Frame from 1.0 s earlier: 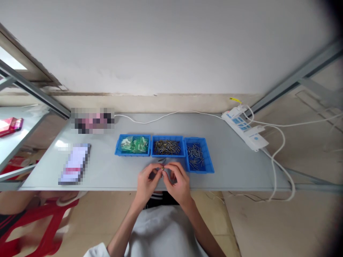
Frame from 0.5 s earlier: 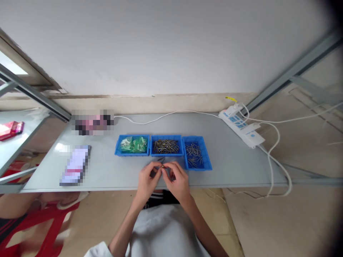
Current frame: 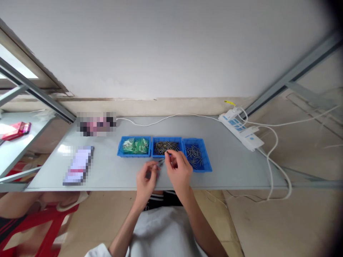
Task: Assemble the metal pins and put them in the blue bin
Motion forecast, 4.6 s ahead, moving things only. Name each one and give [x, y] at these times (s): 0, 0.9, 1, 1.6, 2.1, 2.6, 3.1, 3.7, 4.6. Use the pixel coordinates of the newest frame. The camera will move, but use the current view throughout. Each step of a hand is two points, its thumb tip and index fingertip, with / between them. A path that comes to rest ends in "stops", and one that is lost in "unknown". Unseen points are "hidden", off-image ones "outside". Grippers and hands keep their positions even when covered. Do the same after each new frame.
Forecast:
left hand: [156, 165]/[157, 165] [158, 166]/[160, 165] [161, 168]/[163, 167] [163, 169]/[164, 169] [162, 168]/[164, 168] [161, 168]/[164, 168] [160, 167]/[161, 162] [154, 163]/[156, 163] [162, 168]/[163, 168]
right hand: [167, 154]/[166, 152] [163, 166]/[162, 167] [163, 167]/[162, 167] [166, 168]/[164, 166] [165, 167]/[163, 164] [165, 168]/[163, 165] [165, 167]/[164, 166] [163, 165]/[160, 163] [167, 168]/[164, 166]

